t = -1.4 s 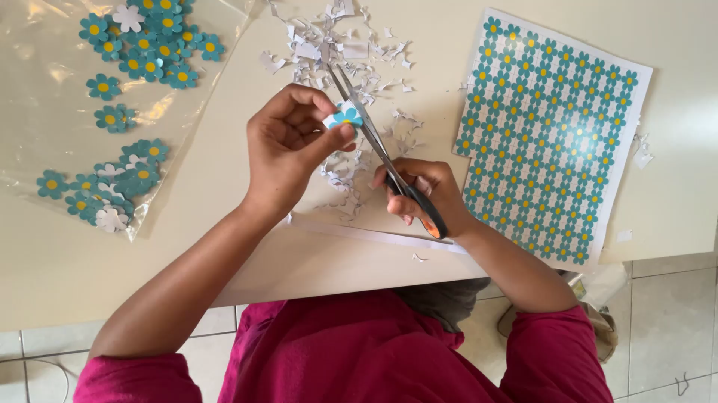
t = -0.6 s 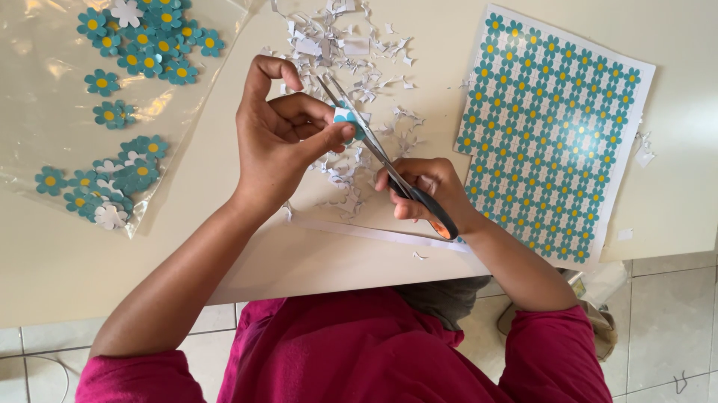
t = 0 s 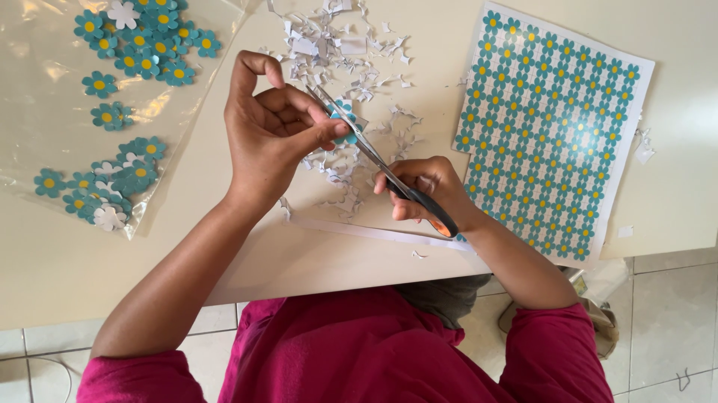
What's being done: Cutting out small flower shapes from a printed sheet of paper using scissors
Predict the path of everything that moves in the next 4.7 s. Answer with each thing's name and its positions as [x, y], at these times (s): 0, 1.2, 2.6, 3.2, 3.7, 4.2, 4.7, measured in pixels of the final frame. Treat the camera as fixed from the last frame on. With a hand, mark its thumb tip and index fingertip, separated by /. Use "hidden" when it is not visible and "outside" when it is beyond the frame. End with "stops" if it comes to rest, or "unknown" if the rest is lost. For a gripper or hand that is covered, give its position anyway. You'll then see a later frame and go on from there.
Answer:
small teal paper flower: [346, 132] [363, 137] [362, 137] [338, 129] [349, 126] [351, 125] [345, 129]
left hand: [347, 123]/[279, 92] [363, 140]/[351, 140] [359, 138]/[350, 127] [335, 111]/[305, 105] [358, 137]/[347, 128] [349, 125]/[335, 113] [339, 118]/[303, 113]
right hand: [391, 212]/[379, 194] [396, 208]/[369, 183] [390, 204]/[375, 187] [388, 205]/[376, 190] [386, 203]/[372, 178] [393, 208]/[383, 185] [394, 209]/[382, 193]

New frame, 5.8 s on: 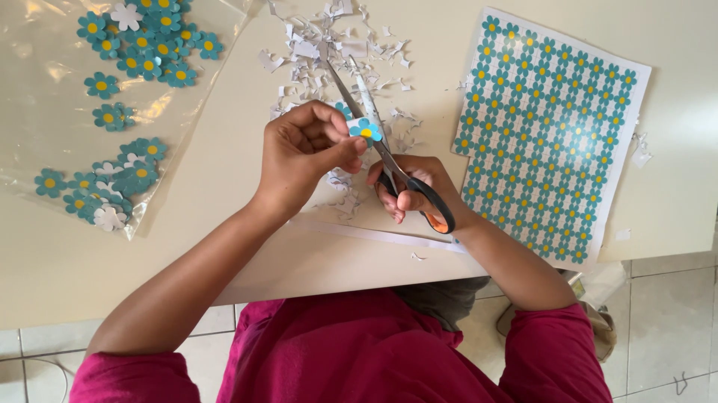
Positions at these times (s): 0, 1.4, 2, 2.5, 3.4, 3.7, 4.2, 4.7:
small teal paper flower: [365, 131] [340, 135] [345, 142] [352, 123] [341, 123] [342, 127] [349, 136] [350, 134]
left hand: [364, 144]/[351, 133] [339, 114]/[315, 104] [347, 125]/[316, 126] [353, 131]/[341, 115] [341, 118]/[309, 102] [340, 121]/[285, 103] [350, 130]/[297, 108] [352, 129]/[303, 109]
right hand: [397, 204]/[371, 181] [387, 208]/[375, 193] [386, 209]/[374, 192] [390, 205]/[371, 179] [392, 206]/[379, 193] stops

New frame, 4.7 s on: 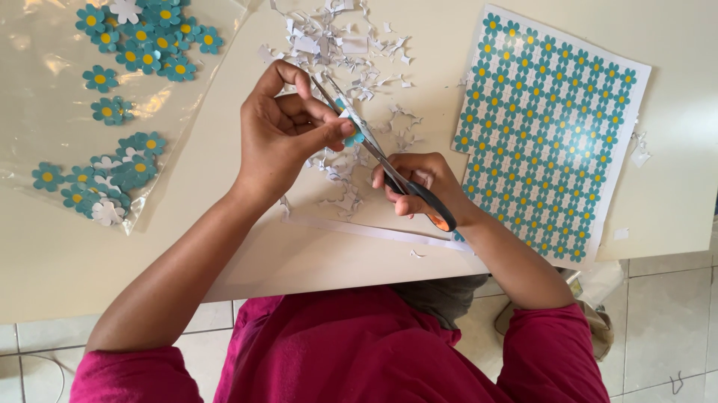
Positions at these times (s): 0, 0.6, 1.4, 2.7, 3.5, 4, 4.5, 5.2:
small teal paper flower: [351, 130] [365, 135] [365, 136] [343, 130] [352, 118] [352, 122] [344, 124] [346, 125]
left hand: [353, 124]/[305, 104] [362, 136]/[349, 135] [362, 137]/[350, 140] [338, 111]/[293, 86] [354, 125]/[344, 109] [351, 122]/[343, 106] [343, 118]/[301, 106] [343, 119]/[307, 107]
right hand: [395, 210]/[378, 190] [398, 206]/[371, 185] [392, 206]/[369, 188] [391, 201]/[378, 188] [383, 203]/[369, 175] [388, 204]/[377, 182] [390, 205]/[379, 192] [390, 211]/[375, 192]

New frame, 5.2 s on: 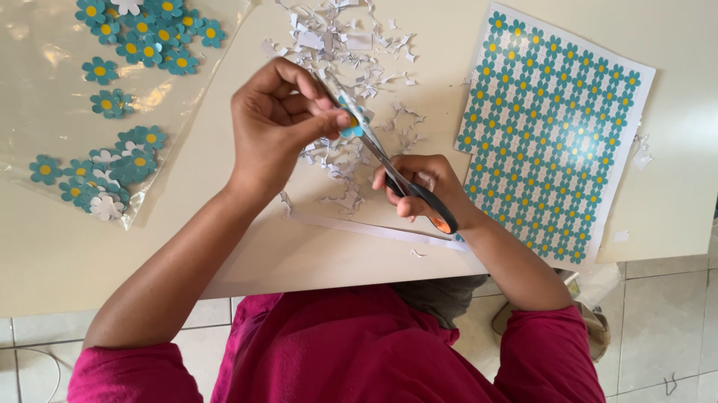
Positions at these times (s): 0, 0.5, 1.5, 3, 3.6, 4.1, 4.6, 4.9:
small teal paper flower: [351, 122] [367, 124] [369, 133] [356, 120] [352, 118] [350, 113] [347, 118] [363, 124]
left hand: [348, 115]/[313, 102] [363, 127]/[357, 126] [363, 134]/[364, 153] [355, 121]/[352, 111] [353, 118]/[340, 110] [344, 110]/[335, 104] [341, 108]/[310, 107] [363, 133]/[353, 113]

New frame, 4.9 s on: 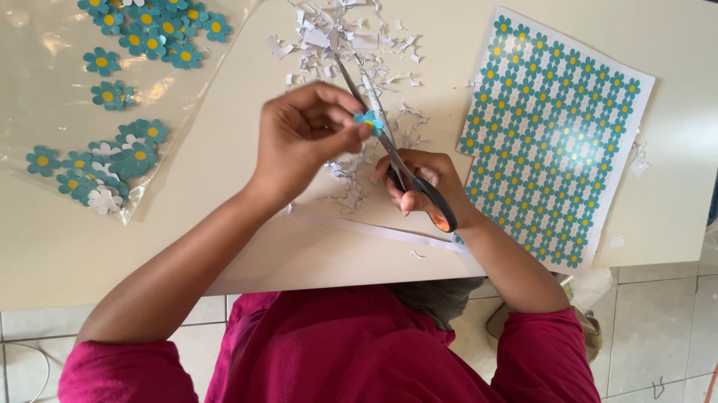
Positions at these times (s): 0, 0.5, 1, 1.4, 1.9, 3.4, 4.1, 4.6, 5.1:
scissors with black and orange handles: [395, 158] [391, 158] [389, 159] [390, 160] [391, 160] [446, 108] [478, 97] [459, 110] [482, 123]
small teal paper flower: [346, 107] [346, 107] [346, 107] [346, 107] [346, 107] [346, 107] [340, 113] [328, 94] [319, 96]
left hand: [369, 132]/[360, 112] [367, 132]/[364, 131] [365, 132]/[361, 135] [365, 131]/[360, 130] [355, 134]/[356, 127] [255, 40]/[260, 25] [352, 111]/[333, 108] [326, 89]/[323, 95] [315, 88]/[305, 101]
right hand: [401, 206]/[378, 179] [402, 206]/[372, 183] [398, 206]/[371, 186] [391, 203]/[374, 181] [395, 206]/[383, 186] [440, 149]/[423, 136] [483, 161]/[463, 140] [448, 180]/[459, 171] [468, 185]/[475, 177]

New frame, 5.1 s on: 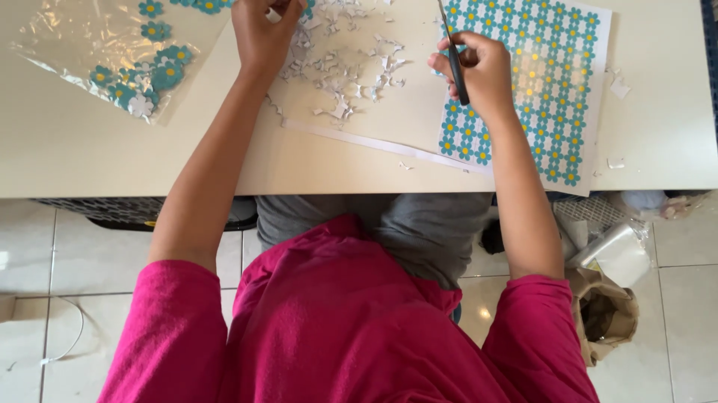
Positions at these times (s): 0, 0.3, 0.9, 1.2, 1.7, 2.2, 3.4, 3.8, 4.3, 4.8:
scissors with black and orange handles: [451, 43] [462, 43] [463, 39] [445, 45] [430, 61] stops
small teal paper flower: [306, 8] [303, 6] [297, 3] [299, 8] [300, 4] outside outside outside outside outside
left hand: outside/[294, 8] outside/[292, 12] outside/[288, 10] outside/[279, 3] outside outside outside outside outside outside
right hand: [431, 57]/[437, 51] [440, 53]/[445, 51] [445, 47]/[450, 48] [437, 73]/[449, 41] [440, 83]/[456, 84] [468, 215]/[463, 222] [471, 200]/[464, 201] [455, 201]/[449, 200] [463, 218]/[458, 215] [483, 220]/[465, 200]

